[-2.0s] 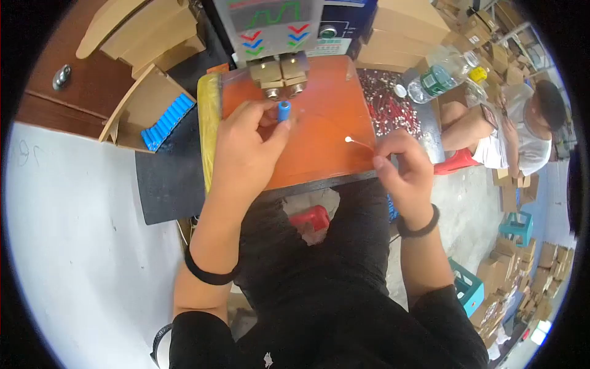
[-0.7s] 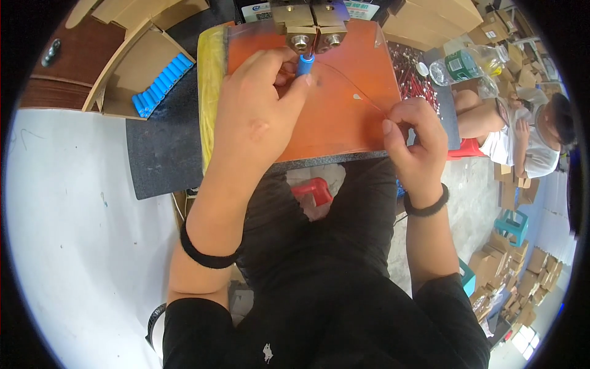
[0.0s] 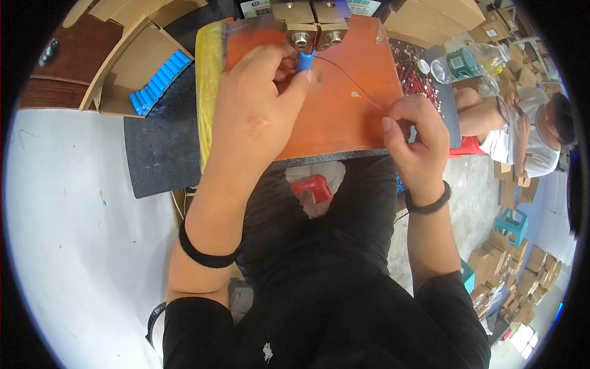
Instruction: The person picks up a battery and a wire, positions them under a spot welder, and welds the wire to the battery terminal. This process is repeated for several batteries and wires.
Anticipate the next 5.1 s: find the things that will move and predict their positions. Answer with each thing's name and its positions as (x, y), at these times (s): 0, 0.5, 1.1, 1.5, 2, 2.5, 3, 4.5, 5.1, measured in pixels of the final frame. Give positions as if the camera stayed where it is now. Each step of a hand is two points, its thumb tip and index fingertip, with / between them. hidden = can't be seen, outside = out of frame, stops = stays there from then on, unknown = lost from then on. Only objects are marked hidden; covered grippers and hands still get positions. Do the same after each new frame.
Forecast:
blue cylindrical battery: (305, 62) (305, 73) (294, 74) (287, 74) (296, 68) (300, 66) (298, 66) hidden hidden
red and black wire lead: (374, 102) (392, 83) (371, 74) (357, 69) (340, 64) (339, 61) (330, 58) hidden hidden
blue cylindrical battery: hidden hidden hidden hidden hidden hidden hidden (264, 96) (308, 79)
left hand: (310, 75)/(294, 59) (310, 94)/(294, 76) (322, 77)/(308, 60) (289, 87)/(293, 75) (295, 82)/(286, 62) (303, 80)/(289, 60) (298, 78)/(282, 66) (258, 103)/(258, 84) (307, 92)/(296, 70)
right hand: (389, 123)/(394, 118) (399, 100)/(401, 89) (360, 67)/(351, 63) (366, 82)/(362, 79) (349, 76)/(352, 73) (351, 72)/(350, 74) (340, 72)/(343, 72) (407, 109)/(411, 106) (419, 146)/(427, 145)

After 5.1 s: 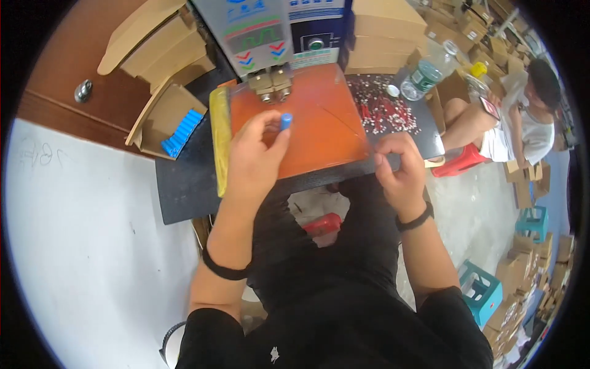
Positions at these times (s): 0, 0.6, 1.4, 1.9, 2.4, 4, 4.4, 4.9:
blue cylindrical battery: (286, 122) (280, 116) (282, 109) (281, 108) (289, 123) (282, 109) (284, 110) (336, 150)
red and black wire lead: (358, 136) (336, 132) (344, 113) (338, 101) (315, 114) (302, 102) (304, 101) (358, 129)
left hand: (286, 131)/(277, 116) (281, 124)/(274, 113) (284, 119)/(274, 106) (284, 117)/(273, 106) (290, 134)/(287, 118) (283, 120)/(278, 113) (286, 119)/(277, 110) (262, 137)/(254, 130)
right hand: (379, 154)/(383, 151) (349, 149)/(353, 145) (362, 122)/(356, 123) (356, 119)/(351, 119) (331, 118)/(326, 104) (310, 104)/(312, 91) (312, 103)/(311, 92) (375, 137)/(366, 113)

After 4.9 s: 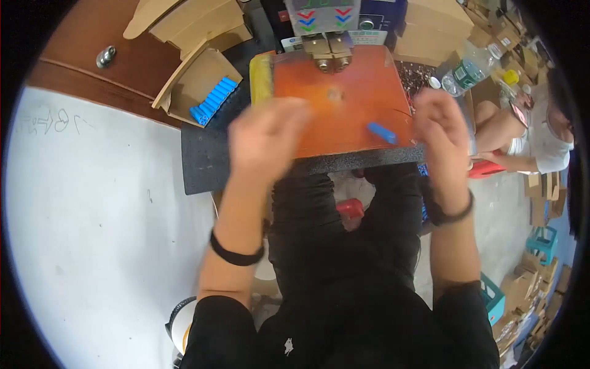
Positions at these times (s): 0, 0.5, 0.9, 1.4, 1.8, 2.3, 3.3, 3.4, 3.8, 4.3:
blue cylindrical battery: hidden hidden hidden (301, 110) (316, 90) (320, 86) (326, 83) stops
left hand: (305, 111)/(295, 103) (224, 89)/(218, 79) (207, 87)/(203, 83) (292, 119)/(297, 101) (320, 100)/(315, 89) (321, 96)/(313, 83) (326, 95)/(316, 81) stops
right hand: (422, 125)/(415, 100) (440, 194)/(441, 184) (444, 181)/(447, 174) (411, 124)/(414, 120) (444, 129)/(447, 126) (399, 130)/(396, 126) (409, 123)/(404, 119) (411, 122)/(405, 119) (412, 123)/(406, 120) (404, 122)/(399, 120)

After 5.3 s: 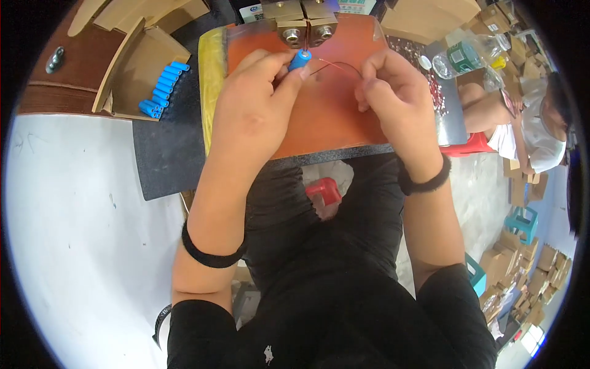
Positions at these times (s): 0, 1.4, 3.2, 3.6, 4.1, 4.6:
blue cylindrical battery: (300, 61) (451, 185) hidden hidden hidden hidden
blue cylindrical battery: hidden (190, 65) (300, 65) (302, 62) (308, 59) (307, 68)
red and black wire lead: hidden hidden (398, 91) (398, 81) (393, 81) (384, 78)
left hand: (304, 75)/(290, 56) (191, 62)/(186, 52) (302, 80)/(291, 63) (305, 77)/(291, 58) (311, 75)/(295, 59) (309, 79)/(295, 66)
right hand: (361, 83)/(367, 87) (470, 185)/(467, 184) (418, 109)/(422, 109) (418, 97)/(415, 96) (415, 94)/(409, 90) (397, 89)/(395, 82)

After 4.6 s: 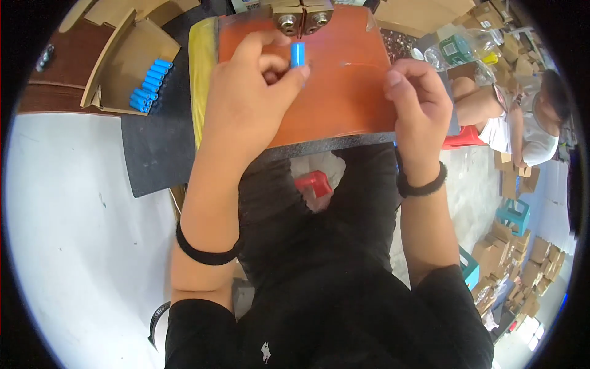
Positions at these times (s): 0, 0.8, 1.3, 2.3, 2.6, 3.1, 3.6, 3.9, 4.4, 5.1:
blue cylindrical battery: (298, 56) (299, 48) (298, 47) (297, 46) (295, 48) (408, 86) hidden hidden hidden hidden
red and black wire lead: (376, 66) (344, 39) (340, 32) (335, 34) (333, 33) hidden hidden hidden hidden hidden
blue cylindrical battery: hidden hidden hidden hidden hidden hidden hidden (171, 59) (252, 87) (258, 74)
left hand: (300, 67)/(285, 55) (304, 64)/(288, 49) (303, 63)/(286, 53) (305, 62)/(287, 48) (302, 62)/(284, 53) (177, 62)/(174, 63) (166, 61)/(159, 62) (165, 63)/(161, 56) (246, 98)/(248, 75) (258, 88)/(252, 63)
right hand: (390, 77)/(387, 71) (358, 42)/(353, 43) (354, 26)/(351, 38) (347, 32)/(351, 41) (345, 32)/(345, 41) (441, 107)/(438, 108) (428, 159)/(429, 156) (415, 126)/(422, 120) (394, 91)/(401, 88) (456, 97)/(455, 96)

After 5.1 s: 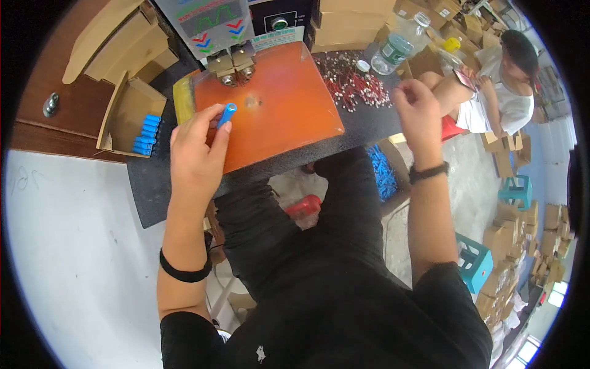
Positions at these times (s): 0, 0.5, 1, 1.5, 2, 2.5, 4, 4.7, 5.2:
blue cylindrical battery: (227, 115) (246, 102) (253, 94) (251, 92) (254, 106) (251, 94) (251, 93) (299, 117) hidden
red and black wire lead: hidden (335, 108) (325, 98) (323, 99) (306, 84) (290, 86) (280, 82) (323, 92) hidden
left hand: (228, 126)/(221, 108) (250, 110)/(242, 97) (256, 106)/(247, 93) (256, 103)/(245, 92) (253, 110)/(246, 102) (255, 105)/(250, 99) (253, 102)/(250, 98) (207, 109)/(201, 106) (158, 118)/(152, 117)
right hand: (397, 92)/(398, 91) (355, 113)/(352, 113) (345, 109)/(347, 108) (339, 106)/(341, 104) (323, 94)/(322, 91) (306, 87)/(306, 88) (296, 85)/(294, 87) (345, 95)/(344, 99) (400, 157)/(399, 159)

